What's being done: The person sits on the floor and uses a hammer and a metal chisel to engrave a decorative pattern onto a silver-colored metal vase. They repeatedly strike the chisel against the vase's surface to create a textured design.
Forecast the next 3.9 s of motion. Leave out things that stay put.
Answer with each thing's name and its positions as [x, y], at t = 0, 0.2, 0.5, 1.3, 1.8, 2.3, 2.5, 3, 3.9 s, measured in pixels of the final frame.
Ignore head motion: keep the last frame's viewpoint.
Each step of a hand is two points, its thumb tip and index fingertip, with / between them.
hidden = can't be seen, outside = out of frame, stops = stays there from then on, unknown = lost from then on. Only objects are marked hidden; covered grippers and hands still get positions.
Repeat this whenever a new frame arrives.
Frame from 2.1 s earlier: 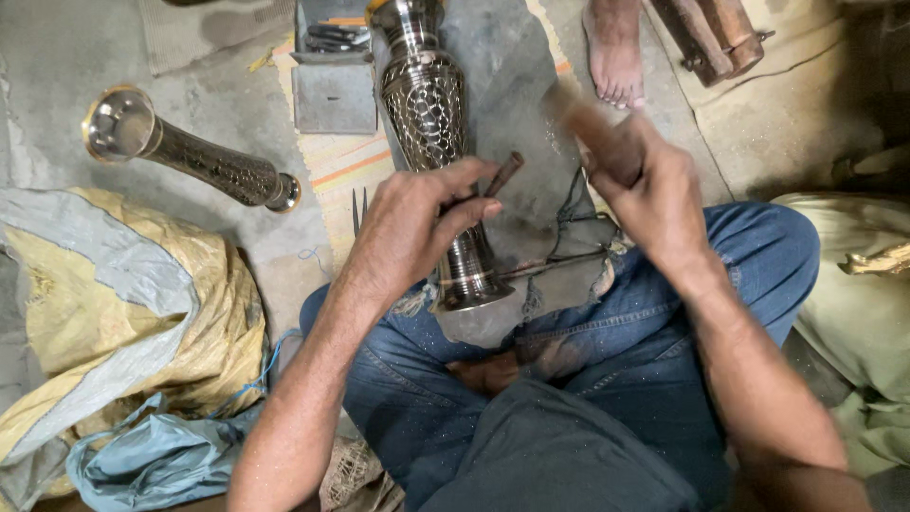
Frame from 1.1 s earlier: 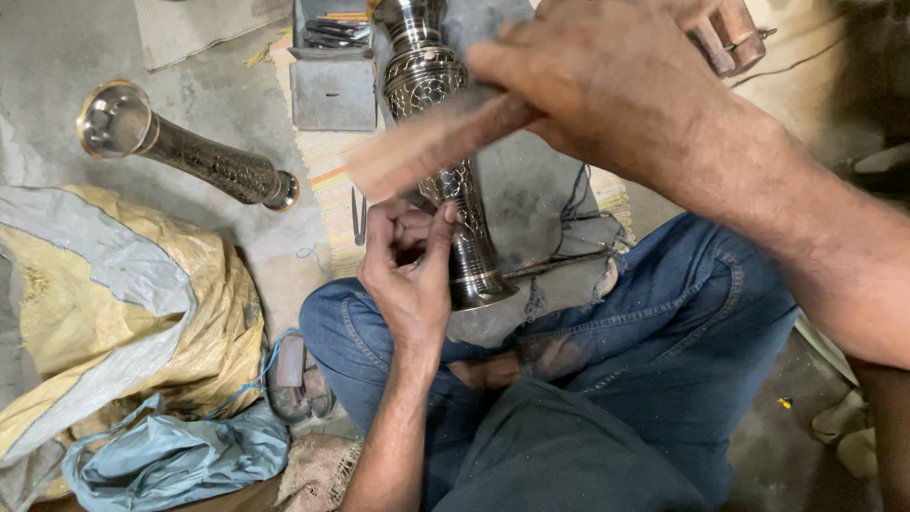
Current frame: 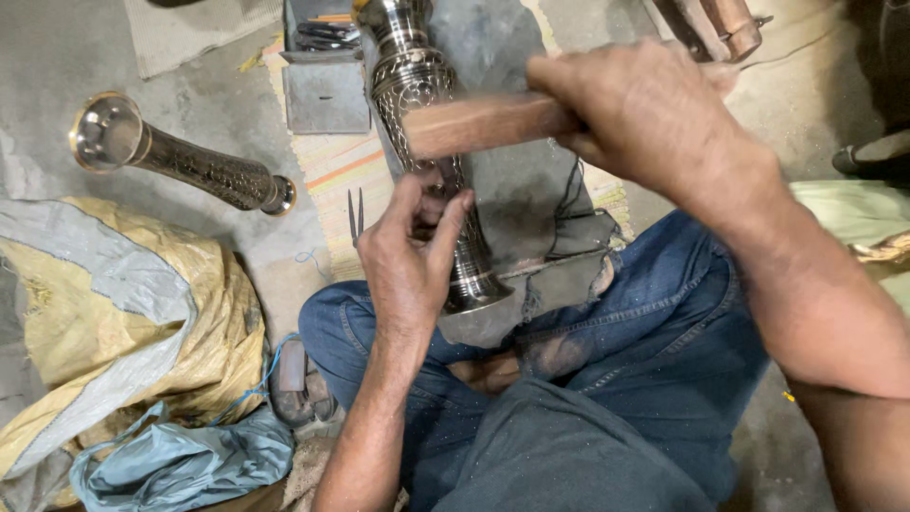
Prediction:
wooden mallet stick: [533, 117] [534, 120] [544, 113] [583, 172] [579, 130] [467, 66] [434, 83] [443, 99] [479, 77]
metal chisel: [434, 199] [442, 192] [461, 174] [500, 197] [483, 177] [421, 183] [403, 194] [415, 192] [433, 186]
left hand: [464, 198]/[441, 178] [469, 197]/[448, 177] [477, 196]/[459, 168] [500, 220]/[513, 178] [482, 205]/[482, 164] [435, 192]/[417, 168] [422, 202]/[399, 186] [431, 198]/[412, 206] [455, 199]/[431, 178]
right hand: [551, 117]/[556, 78] [565, 129]/[569, 89] [578, 145]/[574, 106] [582, 171]/[604, 152] [583, 152]/[598, 131] [499, 94]/[497, 56] [471, 89]/[444, 47] [477, 86]/[432, 45] [520, 99]/[522, 55]

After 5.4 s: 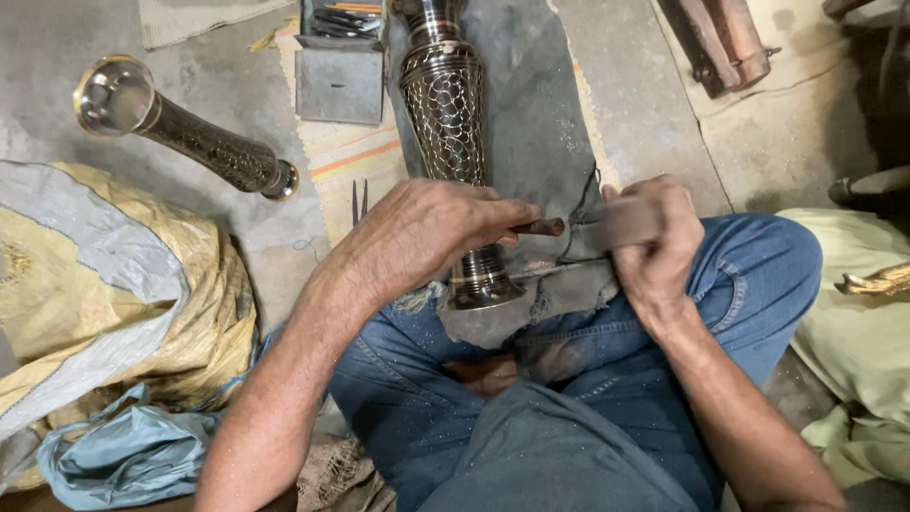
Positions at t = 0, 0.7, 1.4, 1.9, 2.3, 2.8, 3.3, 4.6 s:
wooden mallet stick: [628, 222] [659, 134] [555, 100] [504, 95] [514, 270] [579, 123] [599, 117] [620, 153]
metal chisel: [529, 228] [502, 181] [464, 170] [419, 170] [414, 162] [474, 157] [503, 154] [524, 181]
left hand: [501, 244]/[527, 213] [494, 208]/[506, 163] [467, 190]/[465, 146] [428, 179]/[416, 152] [436, 171]/[424, 141] [485, 182]/[467, 138] [504, 183]/[499, 138] [515, 206]/[526, 169]
right hand: [612, 192]/[640, 196] [603, 151]/[637, 133] [566, 120]/[576, 78] [517, 137]/[524, 94] [526, 306]/[527, 256] [578, 165]/[594, 112] [592, 150]/[613, 119] [600, 179]/[621, 162]

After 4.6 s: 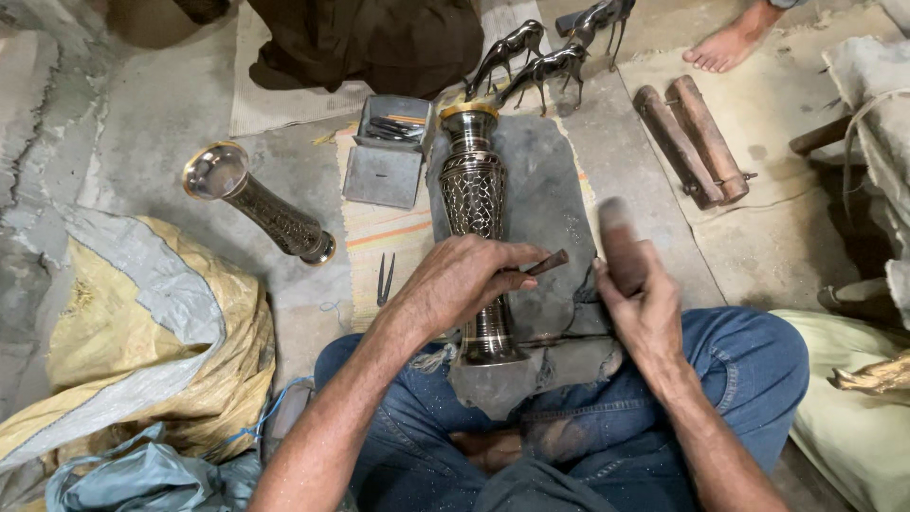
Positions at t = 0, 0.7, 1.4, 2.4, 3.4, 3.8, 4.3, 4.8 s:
wooden mallet stick: [621, 253] [543, 192] [540, 177] [594, 258] [497, 164] [487, 173] [491, 183] [481, 193]
metal chisel: [539, 267] [474, 256] [478, 248] [529, 268] [459, 254] [450, 255] [453, 267] [451, 268]
left hand: [531, 288]/[541, 258] [487, 258]/[476, 229] [490, 264]/[475, 236] [522, 292]/[531, 256] [471, 262]/[461, 238] [465, 266]/[447, 244] [469, 275]/[445, 263] [467, 276]/[444, 257]
right hand: [604, 273]/[622, 261] [557, 204]/[555, 173] [564, 203]/[561, 171] [599, 274]/[618, 252] [525, 187]/[515, 158] [527, 181]/[500, 159] [514, 183]/[484, 145] [508, 197]/[490, 163]

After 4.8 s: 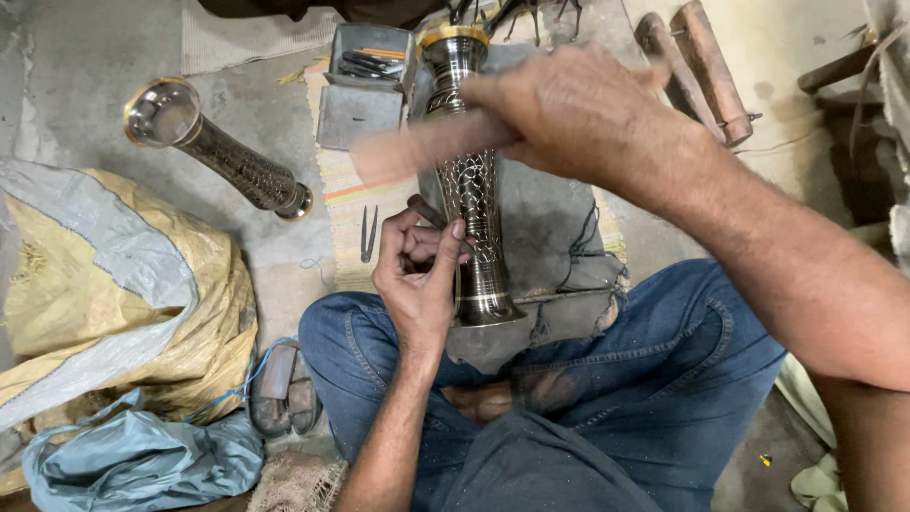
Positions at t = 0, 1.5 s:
wooden mallet stick: [469, 132] [573, 217]
metal chisel: [437, 219] [495, 208]
left hand: [455, 227]/[429, 207] [488, 230]/[488, 194]
right hand: [500, 137]/[479, 95] [585, 248]/[599, 214]

